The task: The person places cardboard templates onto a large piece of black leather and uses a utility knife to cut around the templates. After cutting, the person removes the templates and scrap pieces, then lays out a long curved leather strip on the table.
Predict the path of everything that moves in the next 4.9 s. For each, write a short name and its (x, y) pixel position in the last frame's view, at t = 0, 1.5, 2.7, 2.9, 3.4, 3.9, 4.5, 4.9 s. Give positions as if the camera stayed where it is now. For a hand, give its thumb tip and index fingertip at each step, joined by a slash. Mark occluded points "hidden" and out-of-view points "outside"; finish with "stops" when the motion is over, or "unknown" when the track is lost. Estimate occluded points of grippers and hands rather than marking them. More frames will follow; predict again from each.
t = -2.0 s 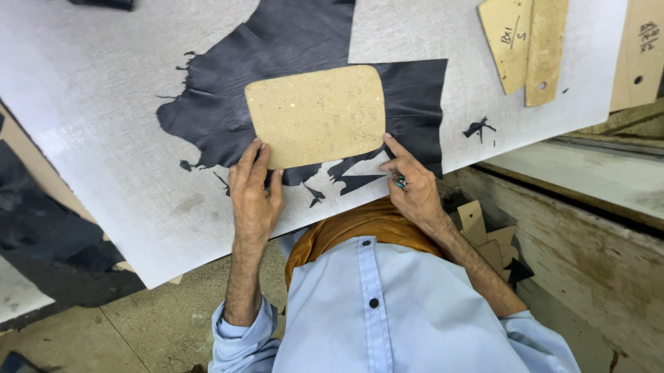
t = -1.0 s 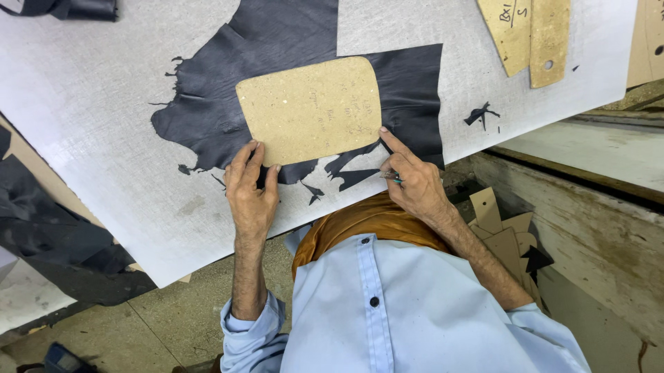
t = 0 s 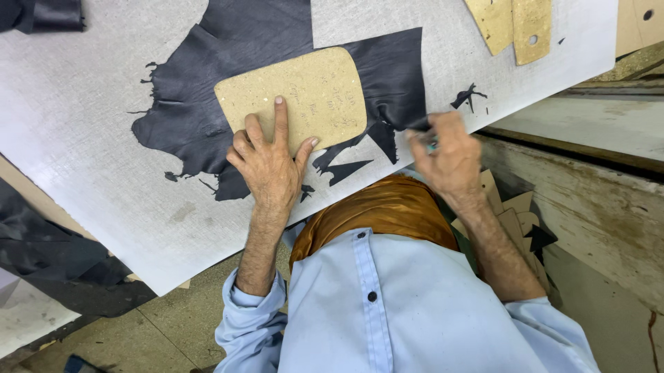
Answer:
rounded cardboard template: (293, 100) (297, 98) (300, 97) (296, 96) (306, 104) (299, 108) stops
teal utility knife: (432, 144) (410, 157) (428, 86) (348, 68) (305, 39) (423, 39) (364, 63) (376, 107)
left hand: (316, 142)/(281, 104) (322, 139)/(283, 107) (327, 133)/(286, 99) (342, 126)/(291, 89) (350, 131)/(297, 96) (343, 139)/(288, 99) (342, 135)/(340, 71) (345, 134)/(342, 70)
right hand: (413, 130)/(427, 125) (371, 150)/(367, 121) (420, 95)/(420, 76) (321, 76)/(315, 65) (248, 74)/(234, 67) (352, 52)/(340, 43) (375, 75)/(370, 58) (377, 123)/(381, 108)

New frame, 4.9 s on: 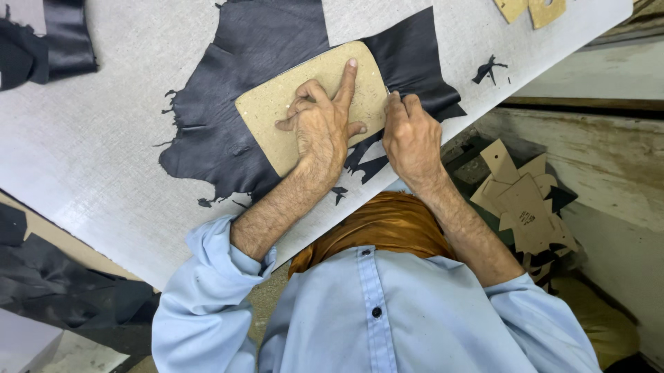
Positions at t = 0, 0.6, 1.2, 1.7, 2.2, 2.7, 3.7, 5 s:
rounded cardboard template: (311, 106) (328, 103) (326, 102) (317, 112) (313, 114) (335, 104) hidden (464, 209)
teal utility knife: (391, 95) (383, 126) (374, 157) (453, 89) (445, 1) (320, 167) (308, 195) (443, 261)
left hand: (362, 128)/(351, 64) (308, 127)/(346, 73) (315, 144)/(348, 78) (304, 144)/(342, 86) (303, 141)/(337, 85) (313, 72)/(345, 45) unknown
right hand: (395, 111)/(397, 95) (358, 165)/(353, 153) (323, 181)/(313, 170) (405, 136)/(388, 126) (425, 67)/(405, 74) (318, 172)/(311, 154) (315, 204)/(310, 189) (463, 233)/(460, 236)

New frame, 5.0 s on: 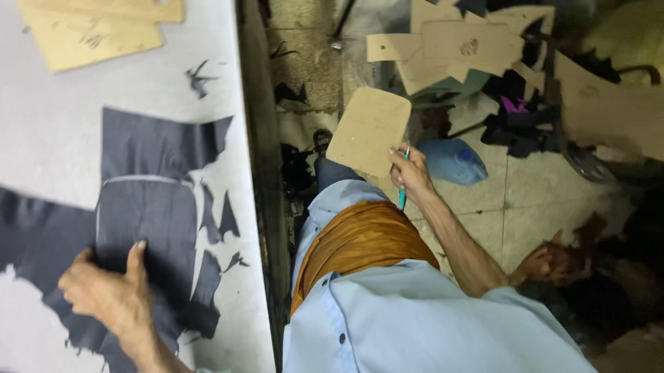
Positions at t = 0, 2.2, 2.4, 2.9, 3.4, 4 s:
teal utility knife: (404, 181) (258, 144) (262, 153) (268, 137) (265, 141) (187, 158)
black leather offcut: (158, 145) (158, 145) (158, 145) (158, 145) (181, 161) (190, 215)
right hand: (390, 147)/(392, 150) (236, 155)/(254, 158) (232, 162)/(248, 163) (251, 156)/(246, 147) (237, 164)/(243, 161) (151, 177)/(139, 167)

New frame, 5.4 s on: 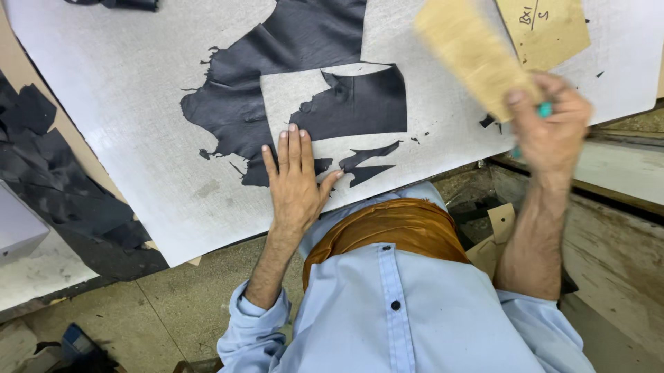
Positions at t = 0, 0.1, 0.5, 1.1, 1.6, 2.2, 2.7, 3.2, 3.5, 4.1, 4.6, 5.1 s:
teal utility knife: (539, 114) (453, 118) (435, 117) (463, 140) (381, 102) (533, 106) (320, 165) (330, 179) (428, 162) (483, 107) (400, 132) (301, 187)
narrow cardboard template with hole: (477, 57) (382, 111) (347, 114) (351, 120) (354, 120) (349, 123) (366, 120) (378, 121) (360, 147) (351, 148) (329, 152) (329, 152)
black leather strip: hidden hidden hidden hidden hidden hidden hidden hidden (358, 116) (409, 87) (333, 156) (102, 183)
black leather offcut: (355, 106) (366, 84) stops
left hand: (340, 172)/(303, 135) (322, 166)/(298, 139) (311, 144)/(306, 125) (312, 145)/(308, 129) (401, 193)/(366, 138) (395, 196)/(363, 133) (354, 104)/(381, 94) (368, 111)/(396, 101) (352, 167)/(367, 146) (361, 180)/(343, 149) (341, 187)/(345, 172) (93, 182)/(69, 173)
right hand: (506, 94)/(507, 86) (429, 113)/(426, 104) (410, 110)/(423, 91) (457, 144)/(465, 128) (325, 118)/(315, 104) (462, 104)/(459, 98) (322, 171)/(324, 156) (328, 182)/(326, 165) (412, 148)/(426, 135) (447, 89)/(457, 90) (365, 121)/(369, 108) (282, 192)/(290, 183)

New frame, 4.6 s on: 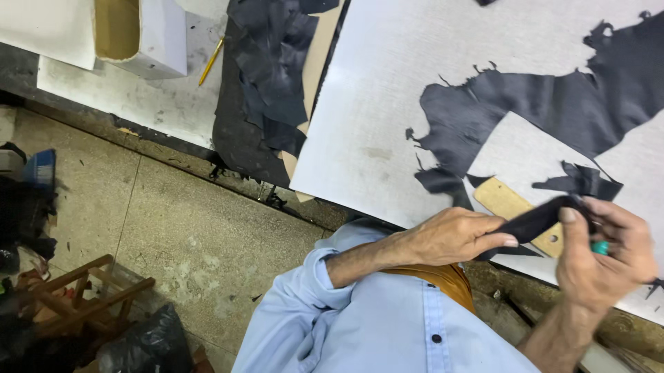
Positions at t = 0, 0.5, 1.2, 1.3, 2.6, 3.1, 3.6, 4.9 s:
teal utility knife: (600, 245) (431, 213) (551, 290) (580, 309) (510, 194) (507, 203) (467, 135) hidden
large black leather piece: (529, 95) (529, 95) (511, 102) (505, 104) (513, 127) (511, 129) (548, 127) (553, 125)
narrow cardboard template with hole: (519, 212) (519, 212) (516, 215) (524, 219) outside stops
black leather strip: (534, 221) (289, 85) hidden hidden hidden hidden hidden hidden
black leather offcut: (581, 181) (581, 181) (581, 181) (581, 181) (581, 181) (581, 181) (581, 181) (525, 217)
left hand: (507, 246)/(506, 236) (294, 80)/(274, 57) (424, 192)/(432, 163) (426, 186)/(431, 163) (439, 147)/(433, 139) (442, 147)/(437, 132) (445, 142)/(434, 141) (475, 209)/(481, 189)
right hand: (568, 213)/(583, 206) (411, 205)/(420, 203) (512, 243)/(546, 224) (518, 247)/(542, 232) (501, 191)/(508, 183) (499, 198)/(506, 191) (470, 143)/(474, 132) (512, 225)/(514, 218)

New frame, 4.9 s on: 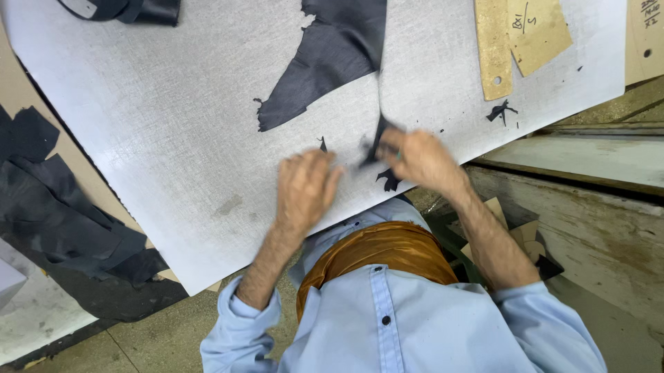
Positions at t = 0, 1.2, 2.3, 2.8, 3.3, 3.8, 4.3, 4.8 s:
teal utility knife: hidden (592, 196) (432, 113) (415, 143) hidden hidden hidden hidden
large black leather piece: (330, 57) (443, 210) (333, 105) (337, 118) (348, 105) (306, 115) stops
rectangular labelled cardboard template: (645, 39) (645, 39) (645, 39) (645, 39) (645, 39) (631, 21) (516, 59) (349, 116)
black leather offcut: (382, 140) hidden (370, 17) stops
left hand: (343, 167)/(332, 150) (366, 181)/(367, 171) (319, 148)/(285, 122) (317, 136)/(270, 95) (357, 153)/(317, 111) (406, 125)/(371, 67) (341, 166)/(289, 136) (314, 167)/(288, 140)
right hand: (382, 151)/(380, 142) (535, 193)/(522, 180) (411, 111)/(417, 107) (358, 137)/(356, 111) (430, 128)/(452, 103) (610, 66)/(651, 69) unknown

